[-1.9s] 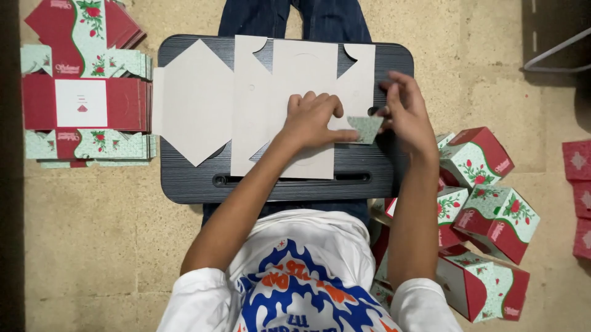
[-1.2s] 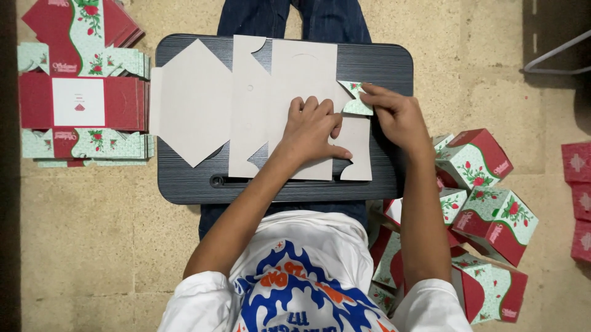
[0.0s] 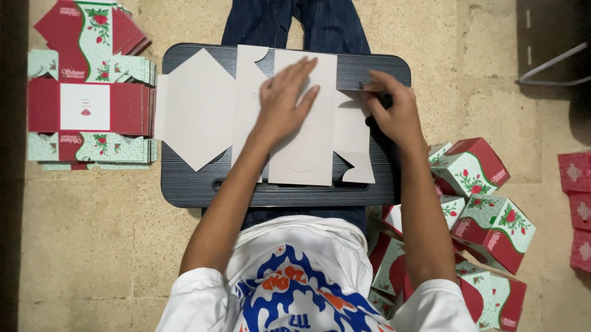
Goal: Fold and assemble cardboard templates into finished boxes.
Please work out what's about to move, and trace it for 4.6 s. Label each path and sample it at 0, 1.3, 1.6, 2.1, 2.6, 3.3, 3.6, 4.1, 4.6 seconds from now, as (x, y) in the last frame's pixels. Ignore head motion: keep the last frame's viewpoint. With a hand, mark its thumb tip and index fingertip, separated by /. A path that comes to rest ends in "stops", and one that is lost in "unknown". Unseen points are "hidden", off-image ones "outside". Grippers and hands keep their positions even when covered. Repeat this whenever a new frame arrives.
cardboard gift box template: (266, 114) (268, 113) (271, 114) (283, 128) (282, 129) (282, 127) (281, 127) (280, 127) (280, 117)
left hand: (317, 87)/(314, 59) (292, 93)/(271, 49) (273, 96)/(277, 57) (300, 110)/(303, 91) (307, 117)/(306, 98) (312, 124)/(306, 94) (314, 128)/(307, 95) (311, 74)/(283, 35) (312, 133)/(304, 113)
right hand: (370, 96)/(369, 73) (332, 72)/(337, 61) (338, 90)/(328, 82) (347, 111)/(329, 103) (307, 121)/(306, 98) (314, 114)/(322, 91) (312, 116)/(321, 92) (330, 172)/(334, 150) (319, 188)/(317, 168)

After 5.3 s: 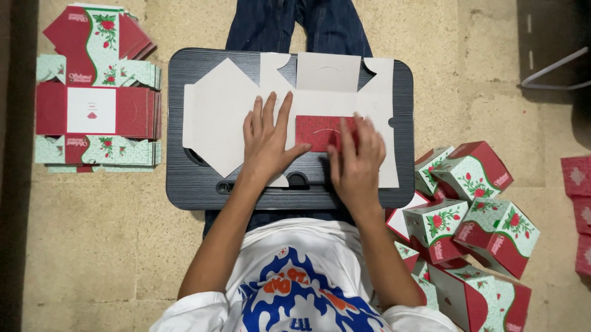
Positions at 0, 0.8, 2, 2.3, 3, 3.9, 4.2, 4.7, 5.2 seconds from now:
left hand: (310, 148)/(290, 95) (314, 173)/(309, 149) (323, 182)/(320, 150) (273, 197)/(267, 151) (277, 191)/(273, 155) (287, 152)/(257, 88) (285, 152)/(252, 91) (276, 148)/(263, 103) (280, 135)/(278, 128)
right hand: (329, 146)/(341, 120) (312, 175)/(315, 147) (324, 165)/(341, 148) (376, 151)/(378, 127) (302, 161)/(296, 146) (297, 153)/(308, 144) (294, 149)/(302, 141) (296, 148)/(301, 137) (298, 126)/(299, 127)

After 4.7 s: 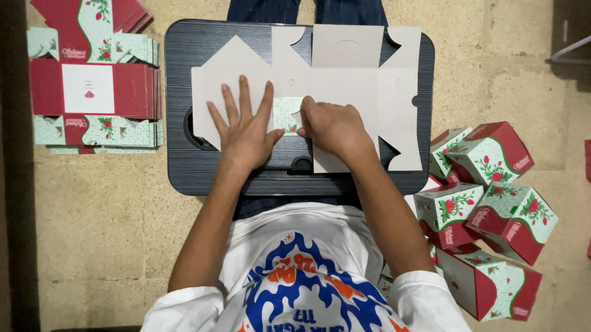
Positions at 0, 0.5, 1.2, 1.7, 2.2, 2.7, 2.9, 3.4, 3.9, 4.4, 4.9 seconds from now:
cardboard gift box template: (307, 98) (306, 99) (312, 95) (312, 98) (312, 99) (313, 100) (313, 99) (315, 98) (319, 95) (330, 99) (357, 96)
left hand: (283, 133)/(269, 84) (288, 121)/(285, 113) (280, 94)/(256, 41) (278, 94)/(266, 35) (275, 92)/(287, 70) (285, 98)/(292, 72) (286, 98)/(293, 70) (290, 96)/(297, 70) (292, 94)/(299, 68) (305, 86)/(307, 63) (291, 72)/(276, 37)
right hand: (305, 133)/(309, 120) (307, 110)/(308, 111) (308, 48)/(298, 43) (308, 64)/(301, 56) (320, 90)/(298, 74) (293, 93)/(290, 74) (291, 95)/(289, 73) (296, 92)/(299, 69) (304, 86)/(308, 65) (343, 77)/(343, 77) (321, 68)/(319, 52)

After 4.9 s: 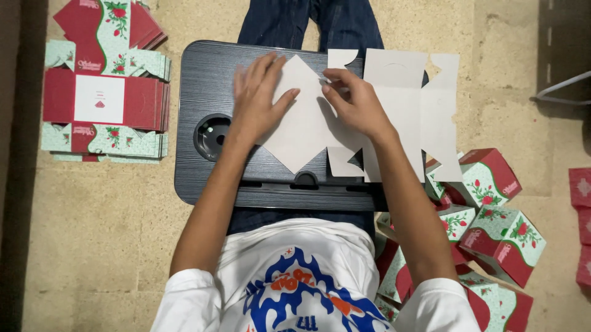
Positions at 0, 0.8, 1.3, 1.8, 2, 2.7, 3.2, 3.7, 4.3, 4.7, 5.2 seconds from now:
left hand: (297, 89)/(284, 57) (292, 108)/(275, 89) (298, 101)/(288, 84) (296, 95)/(297, 77) (299, 100)/(298, 79) (292, 67)/(275, 37) (292, 171)/(287, 137) (288, 118)/(287, 106) (329, 169)/(312, 134) (313, 164)/(298, 132) (301, 157)/(282, 130)
right hand: (325, 88)/(323, 73) (319, 95)/(315, 93) (301, 105)/(298, 87) (305, 101)/(300, 82) (307, 102)/(301, 87) (330, 150)/(325, 138) (327, 167)/(321, 156) (315, 141)/(324, 136) (318, 138)/(326, 127) stops

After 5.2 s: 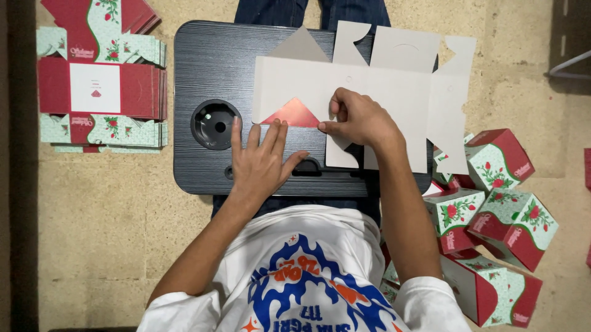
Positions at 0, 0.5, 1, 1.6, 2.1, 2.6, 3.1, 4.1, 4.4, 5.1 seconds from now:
cardboard gift box template: (362, 97) (363, 97) (365, 99) (362, 112) (363, 106) (324, 100) (323, 125) stops
left hand: (306, 150)/(285, 123) (285, 145)/(268, 125) (271, 147)/(259, 125) (279, 90)/(259, 71) (304, 88)/(273, 33) unknown
right hand: (324, 130)/(334, 118) (323, 131)/(336, 117) (327, 132)/(334, 119) (306, 125)/(312, 119) (327, 123)/(319, 120) (305, 201)/(316, 184) (343, 46)/(350, 14) (338, 47)/(336, 26) (339, 46)/(339, 26) (338, 45)/(345, 23)

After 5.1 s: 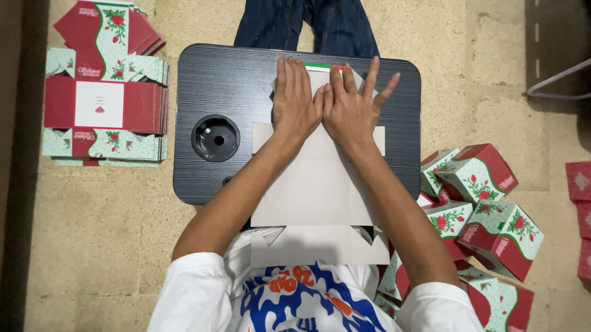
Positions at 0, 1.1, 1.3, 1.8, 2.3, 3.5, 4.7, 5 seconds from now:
cardboard gift box template: (319, 159) (295, 149) (287, 155) (279, 157) (275, 152) (283, 133) (284, 131) (286, 150)
left hand: (324, 87)/(299, 58) (191, 115)/(186, 111) (174, 153)/(168, 149) (294, 232)/(303, 192) (301, 192)/(305, 182) (316, 157)/(316, 149) (314, 148)/(323, 145) (341, 162)/(338, 168)
right hand: (328, 87)/(334, 67) (393, 157)/(390, 142) (395, 190)/(393, 177) (379, 215)/(367, 202) (378, 196)/(371, 188) (352, 161)/(353, 157) (331, 188)/(330, 182) (318, 217)/(321, 200)

